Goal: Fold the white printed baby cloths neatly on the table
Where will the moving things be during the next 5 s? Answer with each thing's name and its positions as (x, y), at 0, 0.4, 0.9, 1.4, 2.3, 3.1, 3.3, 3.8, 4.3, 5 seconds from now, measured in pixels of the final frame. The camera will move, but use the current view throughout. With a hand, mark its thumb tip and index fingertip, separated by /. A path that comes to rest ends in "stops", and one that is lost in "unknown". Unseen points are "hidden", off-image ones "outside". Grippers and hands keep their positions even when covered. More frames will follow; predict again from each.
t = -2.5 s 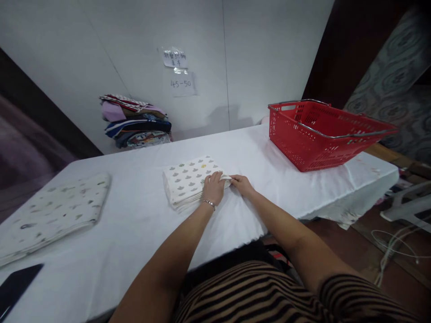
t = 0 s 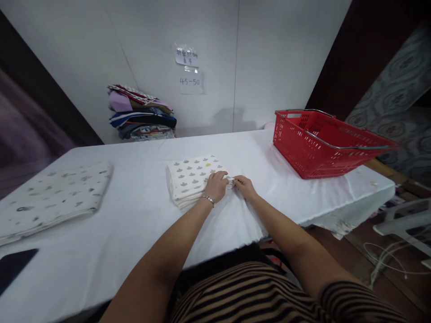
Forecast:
left hand: (225, 183)/(229, 183) (229, 181)/(230, 183) (227, 183)/(230, 183) (230, 184)/(233, 184) (206, 194)/(209, 184) (169, 199)/(171, 197) (171, 195)/(173, 202) (173, 197)/(171, 198) (186, 183)/(181, 177) (185, 182)/(180, 177)
right hand: (235, 180)/(231, 180) (234, 181)/(231, 180) (235, 183)/(230, 179) (236, 183)/(230, 180) (232, 187)/(229, 180) (222, 191)/(218, 178) (220, 194)/(215, 184) (212, 193)/(208, 185) (201, 179)/(202, 171) (208, 166)/(209, 159)

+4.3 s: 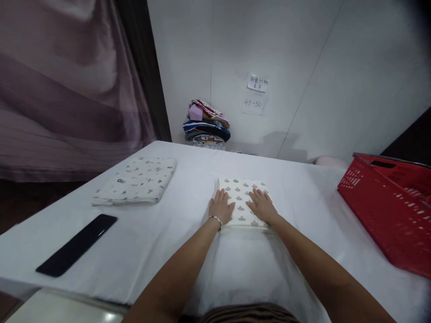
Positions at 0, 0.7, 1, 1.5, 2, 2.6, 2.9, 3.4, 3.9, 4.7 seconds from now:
white baby cloth with grey mouse-head print: (242, 201) (245, 202) (246, 201) (251, 206) (257, 212) (253, 215) (242, 215) (240, 217) (244, 216) (245, 211)
left hand: (233, 203)/(228, 194) (232, 202)/(228, 194) (226, 198)/(220, 189) (229, 204)/(216, 196) (232, 207)/(217, 198) (230, 199)/(217, 189) (223, 198)/(217, 190) (221, 198)/(218, 195) (216, 201)/(214, 196) (212, 223)/(209, 232)
right hand: (248, 204)/(249, 194) (257, 192)/(258, 184) (267, 199)/(274, 192) (274, 203)/(279, 196) (278, 202)/(285, 198) (275, 207)/(281, 199) (268, 216)/(278, 203) (252, 213)/(252, 200) (240, 230)/(238, 214) (223, 229)/(220, 224)

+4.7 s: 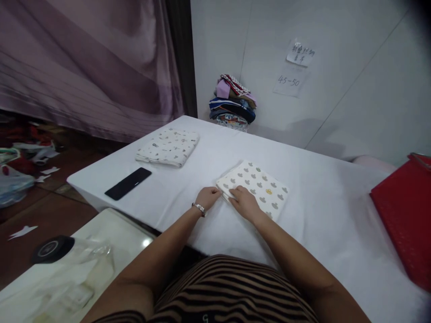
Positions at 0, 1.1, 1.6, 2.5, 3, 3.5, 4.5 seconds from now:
white baby cloth with grey mouse-head print: (254, 188) (252, 192) (249, 194) (255, 197) (259, 200) (258, 201) (255, 200)
left hand: (222, 192)/(218, 198) (227, 190)/(229, 192) (219, 181)/(213, 177) (229, 173)/(227, 169) (238, 172)/(235, 166) (252, 198)/(250, 185) (243, 185)/(234, 173)
right hand: (231, 198)/(229, 194) (248, 199)/(243, 197) (270, 183)/(270, 178) (278, 193)/(280, 192) (279, 192)/(283, 191) (276, 180)/(279, 179) (253, 179)/(257, 170)

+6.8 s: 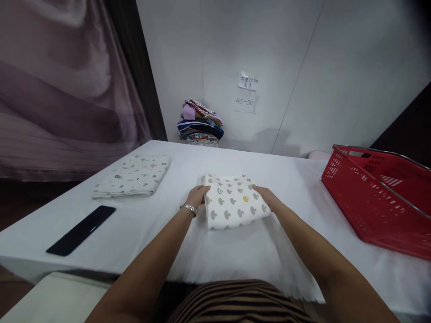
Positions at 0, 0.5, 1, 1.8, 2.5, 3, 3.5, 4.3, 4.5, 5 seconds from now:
white baby cloth with grey mouse-head print: (234, 200) (228, 200) (227, 200) (225, 201) (223, 202) (220, 194) (225, 202) (249, 203) (252, 203) (254, 202)
left hand: (211, 187)/(209, 188) (207, 192)/(204, 196) (208, 205)/(198, 201) (206, 209)/(197, 203) (205, 209)/(199, 202) unknown
right hand: (252, 187)/(248, 192) (248, 196)/(247, 200) (251, 207)/(253, 202) (220, 211)/(222, 198) (197, 195)/(199, 185) (208, 183)/(211, 175) (239, 190)/(243, 181) (272, 191)/(276, 181) (285, 191)/(290, 186) (275, 208)/(289, 201)

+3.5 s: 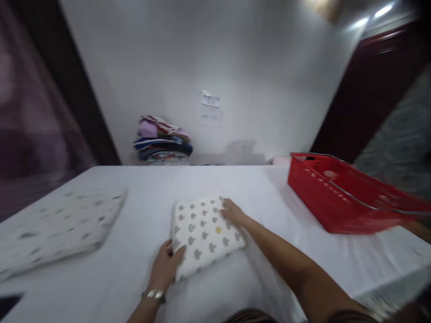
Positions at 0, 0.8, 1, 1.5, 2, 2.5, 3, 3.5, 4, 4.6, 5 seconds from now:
white baby cloth with grey mouse-head print: (205, 231) (232, 226) (235, 225) (237, 224) (247, 221) stops
right hand: (219, 212)/(221, 200) (252, 206)/(253, 194) (263, 202)/(266, 195) (259, 223)/(268, 211) (265, 209)/(271, 200) (256, 206)/(263, 198) (252, 202)/(255, 192) (227, 232)/(230, 231) (231, 228)/(232, 231) stops

